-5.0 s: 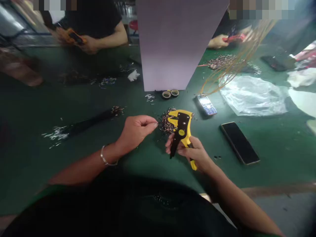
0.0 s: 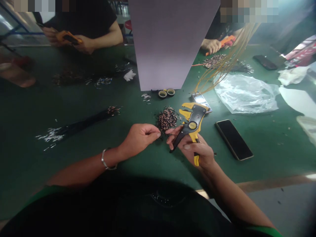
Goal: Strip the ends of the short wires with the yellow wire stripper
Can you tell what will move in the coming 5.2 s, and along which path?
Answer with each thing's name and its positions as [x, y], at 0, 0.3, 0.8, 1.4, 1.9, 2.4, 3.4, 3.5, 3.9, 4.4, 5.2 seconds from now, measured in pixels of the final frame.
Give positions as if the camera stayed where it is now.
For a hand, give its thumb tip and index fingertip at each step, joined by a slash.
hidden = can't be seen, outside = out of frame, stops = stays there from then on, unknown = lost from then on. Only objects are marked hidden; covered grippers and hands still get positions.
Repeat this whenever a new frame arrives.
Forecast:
yellow and black wire stripper: [193, 126] [195, 125] [186, 129] [177, 139] [177, 140] [178, 142] [177, 143] [177, 143] [178, 140] [181, 136] [175, 139]
small bunch of short black wires: [153, 133] [153, 133] [151, 130] [150, 125] stops
left hand: [158, 134]/[159, 137] [159, 135]/[160, 138] [157, 130]/[157, 134] [156, 127]/[156, 128] [156, 128]/[157, 129] [156, 128]/[157, 130] [155, 128]/[156, 128] [154, 128]/[156, 128] [155, 128]/[156, 128] [153, 126]/[154, 127] [155, 125]/[157, 126]
right hand: [185, 148]/[178, 133] [187, 147]/[180, 132] [179, 150]/[173, 136] [178, 162]/[167, 148] [179, 164]/[166, 151] [179, 163]/[168, 152] [172, 160]/[172, 157] [171, 160]/[172, 156] [171, 156]/[173, 153] [176, 155]/[172, 147] [176, 161]/[167, 150]

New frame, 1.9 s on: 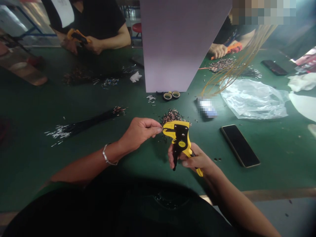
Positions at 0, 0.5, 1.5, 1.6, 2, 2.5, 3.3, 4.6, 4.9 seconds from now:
right hand: [183, 167]/[171, 153] [183, 166]/[173, 154] [176, 163]/[176, 160] [175, 163]/[176, 159] [175, 159]/[178, 156] [181, 158]/[177, 150] [180, 164]/[172, 152] [175, 160]/[176, 156] [171, 159]/[175, 155]

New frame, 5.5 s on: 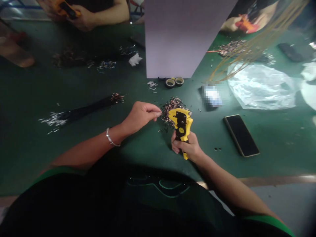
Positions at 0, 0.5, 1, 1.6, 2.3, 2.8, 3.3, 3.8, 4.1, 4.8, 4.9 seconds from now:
yellow and black wire stripper: [181, 130] [186, 129] [185, 132] [186, 130] [186, 132] [186, 134] [186, 134] [187, 134] [188, 133] [188, 129] [188, 130]
small bunch of short black wires: [155, 112] [157, 112] [157, 111] [161, 115] [160, 117] [159, 118] [159, 118] [159, 116] [160, 116] [157, 113] [157, 114]
left hand: [162, 114]/[164, 115] [164, 114]/[166, 114] [164, 114]/[165, 114] [165, 118]/[170, 116] [165, 119]/[168, 119] [165, 119]/[169, 122] [164, 119]/[168, 124] [164, 117]/[167, 120] [164, 118]/[167, 121] [164, 114]/[165, 117] [163, 114]/[165, 116]
right hand: [175, 143]/[178, 140] [177, 144]/[177, 136] [180, 146]/[173, 136] [181, 143]/[173, 134] [184, 149]/[172, 138] [182, 151]/[172, 139] [181, 150]/[176, 143] [179, 148]/[179, 144] [177, 145]/[179, 143] [184, 147]/[176, 136] [183, 149]/[175, 137]

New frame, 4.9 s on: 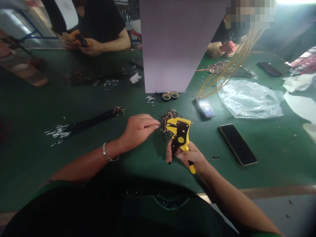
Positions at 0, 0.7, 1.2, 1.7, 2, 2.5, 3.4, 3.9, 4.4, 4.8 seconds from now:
right hand: [178, 157]/[171, 146] [176, 160]/[170, 149] [174, 158]/[173, 154] [172, 159]/[174, 156] [172, 159]/[174, 155] [171, 157]/[172, 154] [171, 156]/[172, 153] [174, 159]/[171, 150] [173, 153]/[170, 143] [171, 150]/[168, 140]

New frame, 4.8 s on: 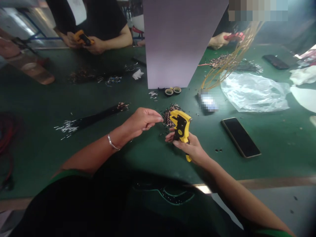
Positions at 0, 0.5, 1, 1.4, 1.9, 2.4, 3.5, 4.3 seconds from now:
yellow and black wire stripper: [181, 131] [182, 134] [180, 140] [179, 137] [179, 135] [179, 136] [181, 139] [181, 133]
small bunch of short black wires: [157, 118] [158, 122] [157, 129] [156, 128] stops
left hand: [163, 120]/[162, 122] [165, 126]/[162, 127] [166, 131]/[159, 132] [163, 128]/[157, 131] [161, 128]/[156, 129] [161, 128]/[155, 127] [161, 129]/[158, 130] [162, 127]/[162, 129]
right hand: [174, 142]/[171, 132] [177, 151]/[172, 137] [178, 159]/[169, 143] [175, 155]/[167, 140] [176, 151]/[167, 140] [177, 152]/[168, 143] [175, 153]/[176, 151] [177, 149]/[175, 143]

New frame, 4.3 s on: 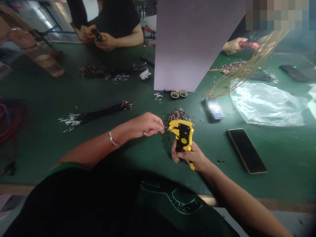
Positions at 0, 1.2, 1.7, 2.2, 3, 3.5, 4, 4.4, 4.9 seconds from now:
yellow and black wire stripper: [184, 140] [197, 130] [195, 134] [202, 128] [192, 131] [194, 131] [187, 131] [184, 136] [181, 137]
small bunch of short black wires: [159, 130] [171, 142] [172, 145] [166, 129] [171, 124] [180, 129] [177, 132] hidden hidden
left hand: [164, 131]/[164, 133] [173, 141]/[172, 148] [175, 144]/[171, 150] [171, 130]/[170, 136] [176, 126]/[176, 126] [185, 132]/[183, 132] [180, 136]/[183, 140] [183, 141]/[178, 146] [180, 143]/[176, 147]
right hand: [178, 156]/[176, 149] [184, 145]/[184, 137] [182, 148]/[184, 141] [189, 143]/[190, 133] [184, 146]/[183, 134] [187, 144]/[186, 140] [186, 145]/[185, 133] [186, 146]/[187, 131] [186, 145]/[185, 139]

